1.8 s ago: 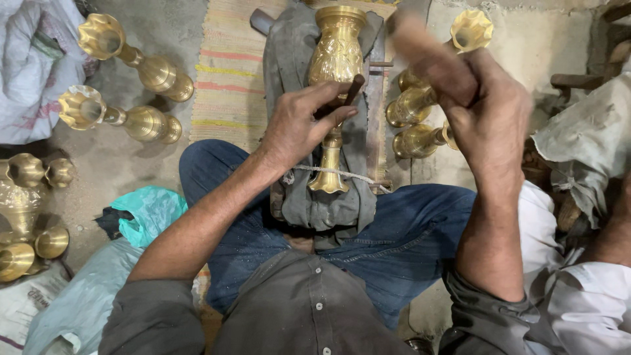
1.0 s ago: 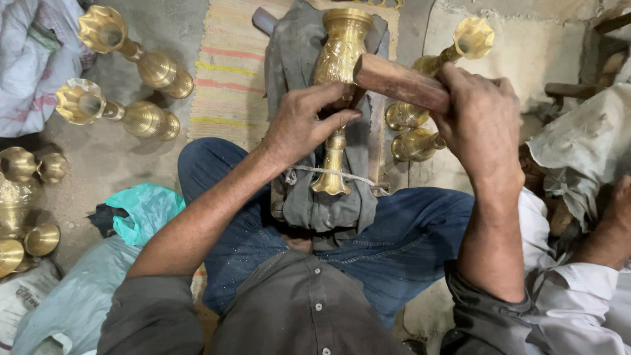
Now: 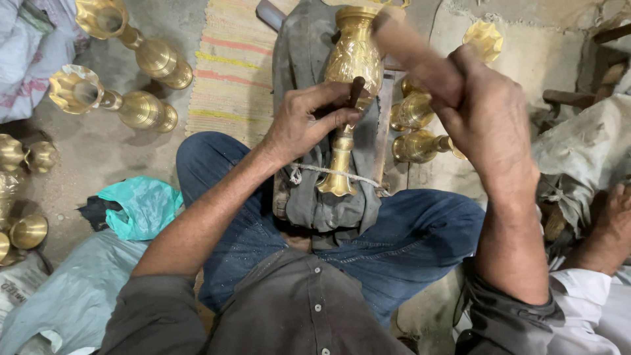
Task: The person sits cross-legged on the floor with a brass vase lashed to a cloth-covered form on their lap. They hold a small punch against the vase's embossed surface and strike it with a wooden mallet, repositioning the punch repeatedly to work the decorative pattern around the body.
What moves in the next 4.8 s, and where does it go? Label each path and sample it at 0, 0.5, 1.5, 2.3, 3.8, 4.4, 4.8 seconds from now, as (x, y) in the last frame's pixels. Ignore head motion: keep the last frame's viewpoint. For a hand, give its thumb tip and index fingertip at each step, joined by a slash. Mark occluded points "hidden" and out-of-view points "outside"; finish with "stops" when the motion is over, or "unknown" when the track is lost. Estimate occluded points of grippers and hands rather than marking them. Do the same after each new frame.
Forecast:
wooden mallet: (434, 71) (430, 82) (416, 54) (436, 70) (470, 84) (459, 87) (448, 88)
small metal punch: (354, 96) (348, 98) (338, 95) (366, 78) (383, 89) (376, 89) (369, 90)
left hand: (357, 118)/(360, 95) (354, 120)/(356, 97) (346, 117)/(345, 100) (369, 100)/(370, 76) (377, 108)/(387, 82) (377, 106)/(383, 82) (374, 106)/(378, 83)
right hand: (437, 100)/(456, 71) (439, 83)/(451, 70) (417, 73)/(431, 53) (429, 95)/(450, 79) (460, 107)/(483, 96) (463, 94)/(484, 90) (466, 101)/(480, 92)

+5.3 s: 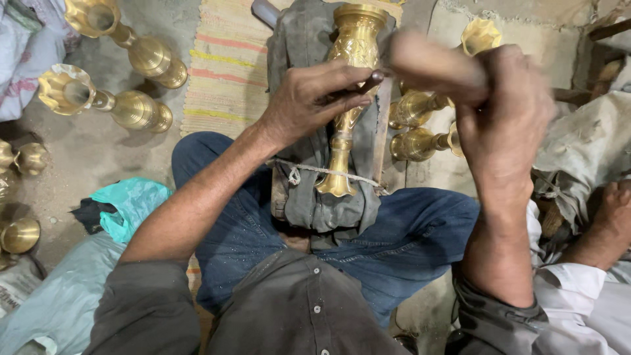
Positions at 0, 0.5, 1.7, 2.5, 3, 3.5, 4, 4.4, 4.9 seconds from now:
wooden mallet: (456, 75) (451, 61) (437, 68) (429, 59) (419, 62) (350, 36) (398, 49) (452, 82) (466, 98)
small metal punch: (369, 83) (362, 82) (338, 87) (331, 83) (299, 79) (268, 75) (350, 79) (395, 93) (395, 92)
embossed brass vase: (349, 93) (349, 93) (349, 93) (349, 93) (349, 93) (342, 85) (353, 91) (362, 99) (362, 99)
left hand: (368, 104)/(374, 77) (363, 105)/(366, 78) (349, 99)/(351, 79) (340, 99)/(344, 79) (337, 99)/(338, 82) (279, 81)/(273, 66) (357, 103)/(357, 75) (390, 109)/(402, 82) (388, 110)/(397, 84)
right hand: (470, 87)/(480, 74) (457, 86)/(475, 68) (457, 73)/(465, 59) (455, 74)/(459, 63) (432, 59)/(438, 49) (336, 97)/outside (361, 94)/(393, 4) (445, 115)/(471, 77) (472, 122)/(488, 114)

